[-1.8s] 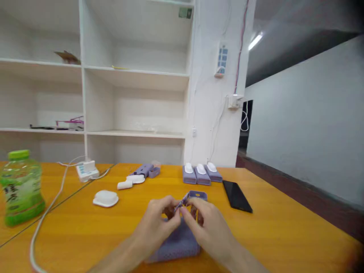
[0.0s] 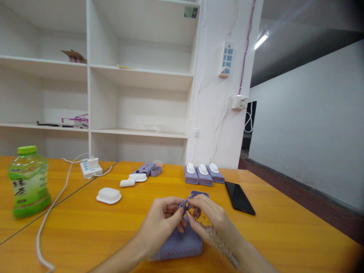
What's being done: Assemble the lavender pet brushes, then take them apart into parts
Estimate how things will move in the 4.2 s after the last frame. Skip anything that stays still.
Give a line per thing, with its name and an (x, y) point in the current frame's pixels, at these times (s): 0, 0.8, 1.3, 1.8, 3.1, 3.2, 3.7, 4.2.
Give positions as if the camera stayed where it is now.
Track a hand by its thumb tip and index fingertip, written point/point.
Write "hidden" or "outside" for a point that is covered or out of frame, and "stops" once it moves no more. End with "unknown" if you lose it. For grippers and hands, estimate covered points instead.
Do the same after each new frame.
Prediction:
metal coil spring: (218, 243) (220, 242) (206, 240) (208, 243) (204, 246) (203, 246) (202, 246) (205, 247)
left hand: (191, 207)/(195, 207) (189, 204)/(184, 204) (189, 201)/(184, 203) (187, 203)/(182, 206) (188, 206)/(183, 208) (189, 206)/(184, 209) (189, 204)/(181, 207) (187, 202)/(179, 206)
right hand: (193, 213)/(188, 205) (191, 220)/(182, 208) (191, 214)/(187, 203) (190, 218)/(183, 206) stops

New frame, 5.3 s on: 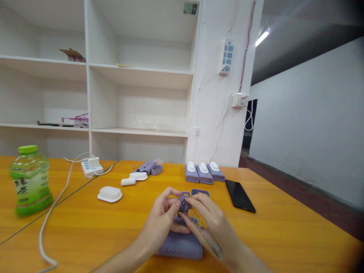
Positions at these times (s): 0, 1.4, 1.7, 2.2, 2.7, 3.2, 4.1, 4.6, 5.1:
lavender perforated brush body: (178, 243) (160, 205) stops
lavender slotted plate: (184, 203) (208, 220) (203, 217) (203, 217) (203, 217) (222, 209) (214, 222) (208, 242) (194, 233)
metal coil spring: (206, 234) (205, 206) (202, 205) (201, 206) (201, 206) hidden hidden (201, 222) (193, 218)
lavender end cap: (200, 194) (200, 194) (200, 194) (200, 194) (200, 194) (200, 194) (192, 186) (184, 190) (199, 186)
white oval bristle pad: (139, 176) (139, 176) (139, 176) (142, 175) (135, 184) stops
left hand: (187, 200)/(183, 198) (160, 218)/(167, 195) (142, 175)/(144, 173) (135, 184)/(136, 175) (138, 186)/(139, 177) (179, 185)/(180, 185) (188, 179)/(186, 172) (182, 185)/(179, 177) (205, 187)/(202, 180)
right hand: (188, 215)/(184, 202) (201, 196)/(198, 190) (198, 195)/(197, 191) (199, 191)/(196, 190) (199, 191)/(195, 191) (214, 179)/(209, 178) (201, 189)/(195, 195) (193, 197)/(188, 205) (196, 195)/(186, 197)

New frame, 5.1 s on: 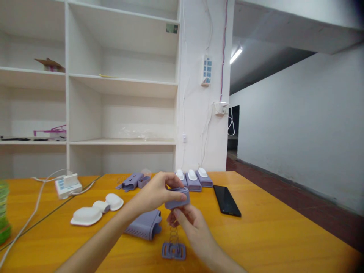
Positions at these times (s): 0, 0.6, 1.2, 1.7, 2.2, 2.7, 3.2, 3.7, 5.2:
lavender slotted plate: (174, 251) (178, 251) (177, 251) (179, 247) (169, 239) (180, 245) (179, 242) (161, 237) (162, 219)
metal coil spring: (173, 234) (177, 230) (177, 229) (180, 228) (171, 223) (180, 225) (179, 224) (167, 213) (177, 217)
lavender end cap: (177, 199) (175, 194) (176, 193) (177, 197) (175, 195) (179, 197) (179, 194) (173, 187) (196, 220)
left hand: (186, 199)/(184, 191) (182, 190)/(184, 187) (184, 192)/(185, 189) (186, 196)/(188, 191) (185, 195)/(181, 194) (189, 195)/(183, 196) (188, 193)/(186, 190) (177, 187)/(172, 175) (148, 243)/(151, 209)
right hand: (176, 208)/(168, 211) (179, 204)/(172, 205) (181, 203)/(174, 205) (183, 202)/(176, 204) (174, 211)/(170, 206) (180, 203)/(176, 207) (180, 202)/(176, 206) (183, 201)/(183, 185) (193, 207)/(196, 211)

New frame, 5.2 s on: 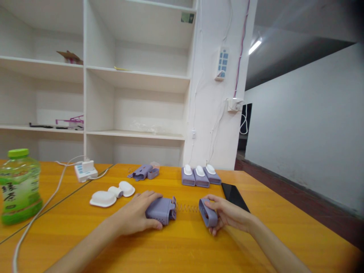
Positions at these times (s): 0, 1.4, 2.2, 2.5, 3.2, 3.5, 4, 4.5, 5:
lavender perforated brush body: (158, 210) (157, 212) (157, 211) (158, 214) (160, 216) (162, 218) (156, 218) (157, 220) (162, 217)
lavender slotted plate: (173, 209) (171, 217) hidden hidden hidden hidden hidden hidden hidden
metal coil spring: (188, 209) (188, 213) (184, 215) (180, 216) (178, 216) hidden hidden hidden hidden
lavender end cap: (208, 213) (207, 210) (199, 215) (191, 218) (187, 217) (186, 219) (185, 219) (184, 220) (186, 218)
left hand: (161, 228)/(163, 198) (175, 232)/(176, 203) (177, 241)/(175, 198) (169, 239)/(171, 202) (160, 227)/(175, 210) (167, 231)/(178, 213) (169, 233)/(178, 214) (173, 234)/(183, 216) (159, 234)/(164, 201)
right hand: (205, 201)/(206, 204) (201, 200)/(203, 201) (194, 204)/(191, 200) (187, 204)/(187, 198) (185, 237)/(184, 199) (184, 239)/(183, 199) (182, 239)/(181, 199) (180, 238)/(180, 200) (185, 242)/(184, 199)

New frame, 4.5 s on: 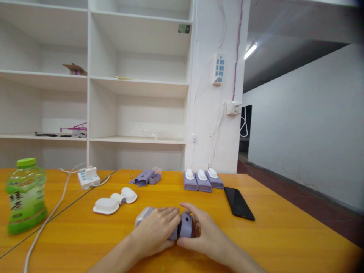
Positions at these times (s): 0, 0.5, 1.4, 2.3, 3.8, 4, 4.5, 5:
lavender perforated brush body: (159, 226) (164, 223) (168, 224) (183, 215) (184, 233) (187, 240) (186, 241) (183, 236)
lavender end cap: (186, 226) (189, 224) (189, 225) (197, 220) (199, 250) (199, 250) (198, 253) (203, 247)
white oval bristle pad: (129, 195) (129, 195) (129, 195) (131, 195) (162, 237) (177, 223) (181, 220) (185, 216)
left hand: (176, 240)/(185, 222) (162, 241)/(166, 207) (169, 245)/(169, 209) (130, 200)/(135, 189) (153, 256)/(163, 226) (174, 240)/(175, 213) (177, 227)/(180, 196) (175, 251)/(175, 203)
right hand: (183, 245)/(182, 205) (188, 249)/(186, 204) (186, 250)/(182, 208) (185, 225)/(188, 207) (187, 224)/(181, 213) (188, 217)/(179, 215) (180, 232)/(174, 213) (187, 216)/(184, 208)

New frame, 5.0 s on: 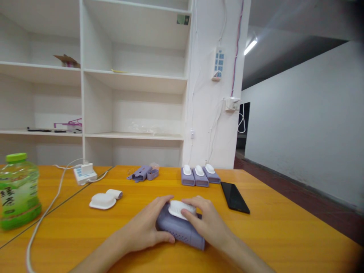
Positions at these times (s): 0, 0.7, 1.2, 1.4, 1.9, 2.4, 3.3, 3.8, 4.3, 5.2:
lavender perforated brush body: (180, 229) (182, 225) (182, 223) (181, 223) (180, 226) (179, 226) (169, 200) (172, 180) (175, 177) (176, 174)
lavender end cap: (199, 240) (202, 231) (202, 229) (202, 229) (201, 231) (199, 231) (166, 210) (170, 186) (174, 182) (177, 179)
white oval bristle pad: (182, 210) (183, 208) (181, 209) (181, 210) (181, 212) (177, 212) (171, 189) (172, 172) (175, 169) (176, 167)
left hand: (171, 244)/(172, 198) (177, 237)/(172, 194) (177, 233)/(171, 196) (177, 237)/(171, 196) (171, 241)/(170, 200) (172, 240)/(173, 201) (156, 207)/(163, 190) (155, 210)/(162, 191) stops
right hand: (183, 210)/(181, 203) (184, 204)/(183, 200) (184, 207)/(182, 202) (184, 210)/(182, 202) (184, 221)/(181, 208) (178, 222)/(177, 204) (172, 226)/(167, 202) (175, 187)/(172, 182) (177, 183)/(177, 173) (184, 180)/(194, 170)

